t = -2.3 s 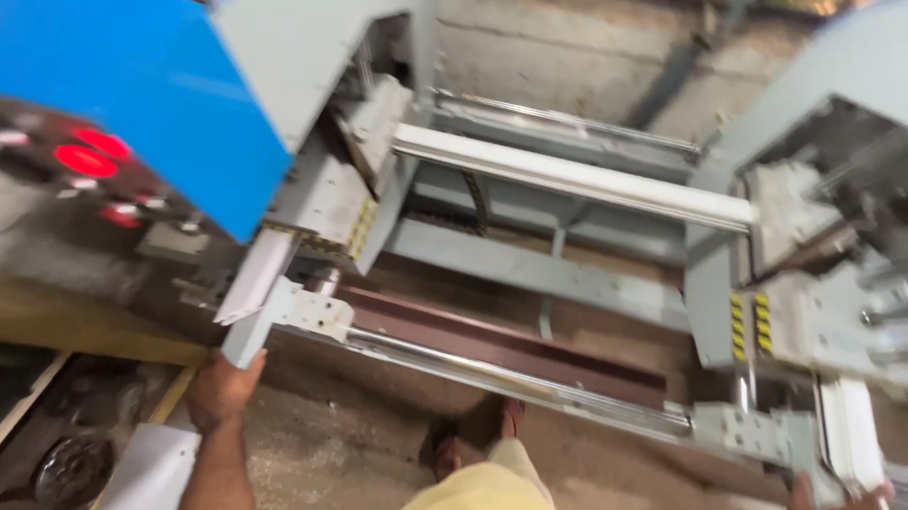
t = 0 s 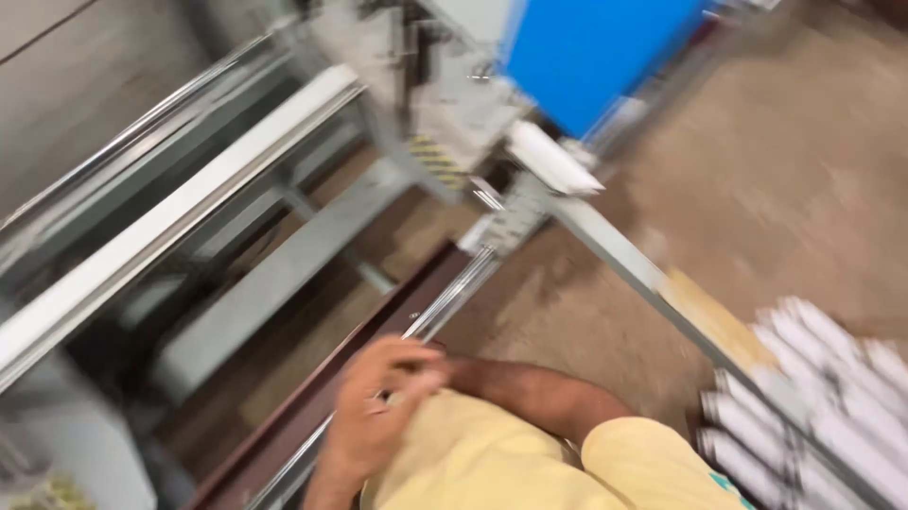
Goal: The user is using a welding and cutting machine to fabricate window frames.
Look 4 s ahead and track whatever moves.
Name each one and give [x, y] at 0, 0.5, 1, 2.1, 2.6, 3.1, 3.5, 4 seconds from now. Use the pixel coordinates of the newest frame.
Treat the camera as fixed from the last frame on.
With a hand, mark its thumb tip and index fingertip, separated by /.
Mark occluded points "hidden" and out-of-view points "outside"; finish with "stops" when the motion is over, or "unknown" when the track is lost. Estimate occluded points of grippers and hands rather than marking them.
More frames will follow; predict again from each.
right hand: [364, 391]/[354, 368] [465, 388]/[455, 356] [740, 352]/[726, 334] outside outside outside outside outside

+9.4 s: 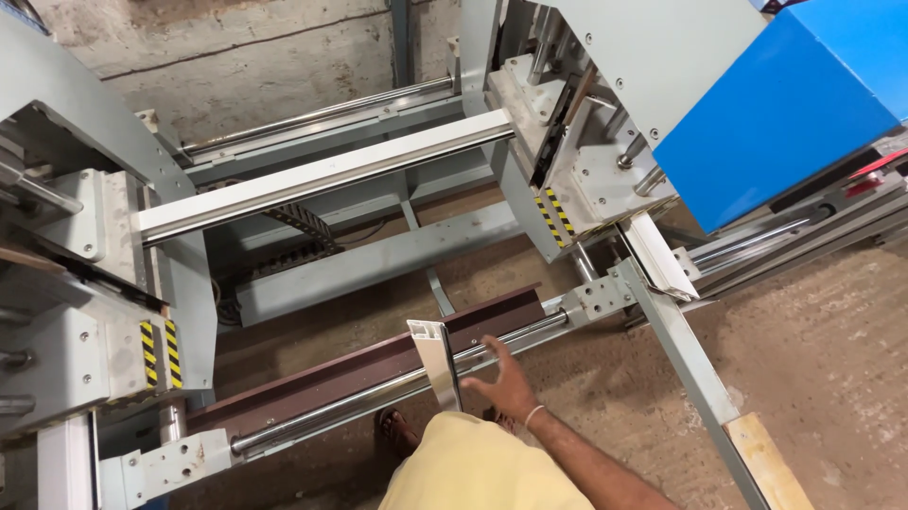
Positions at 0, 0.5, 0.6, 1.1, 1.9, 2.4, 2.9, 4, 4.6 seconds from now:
right hand: [463, 385]/[488, 337] [665, 315]/[693, 305] [649, 326]/[680, 310] [647, 325]/[680, 313] [646, 319]/[667, 311] [564, 322]/[575, 314] [379, 253]/[387, 236] [401, 205]/[400, 156] [403, 210]/[390, 167]

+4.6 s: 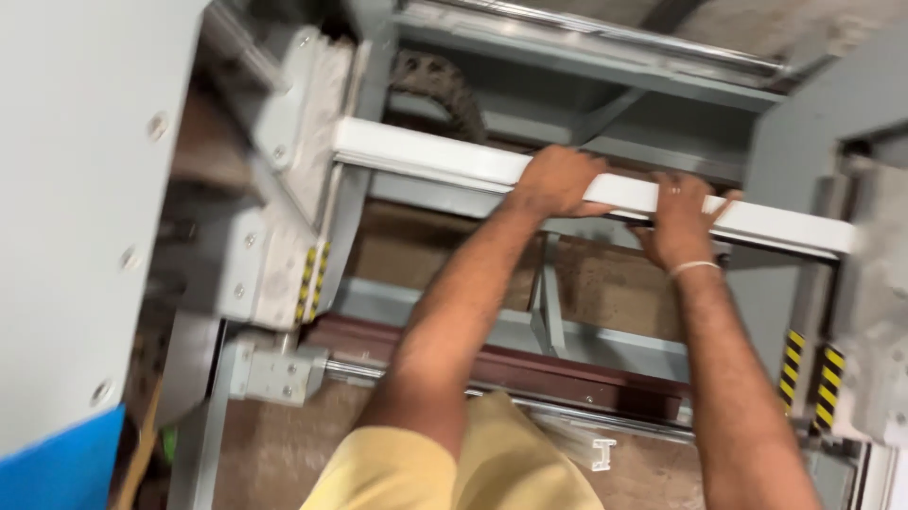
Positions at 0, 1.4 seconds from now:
right hand: [633, 233]/[659, 174] [677, 200]/[663, 163]

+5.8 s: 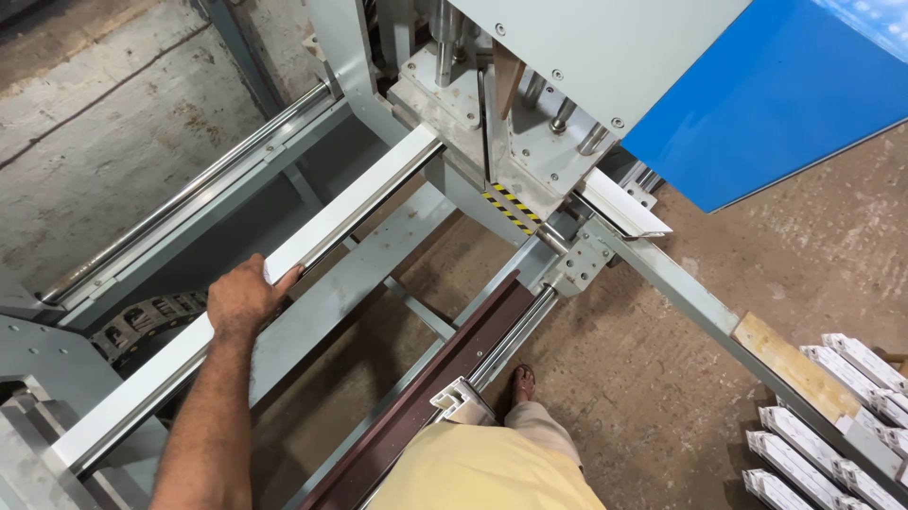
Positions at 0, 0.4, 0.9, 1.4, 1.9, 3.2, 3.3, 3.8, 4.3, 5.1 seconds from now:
long white mitred uPVC profile with black seal: [464, 405] [464, 405] [464, 405] [464, 405] hidden [434, 399] stops
right hand: [595, 492]/[601, 493] [564, 307]/[568, 302] unknown

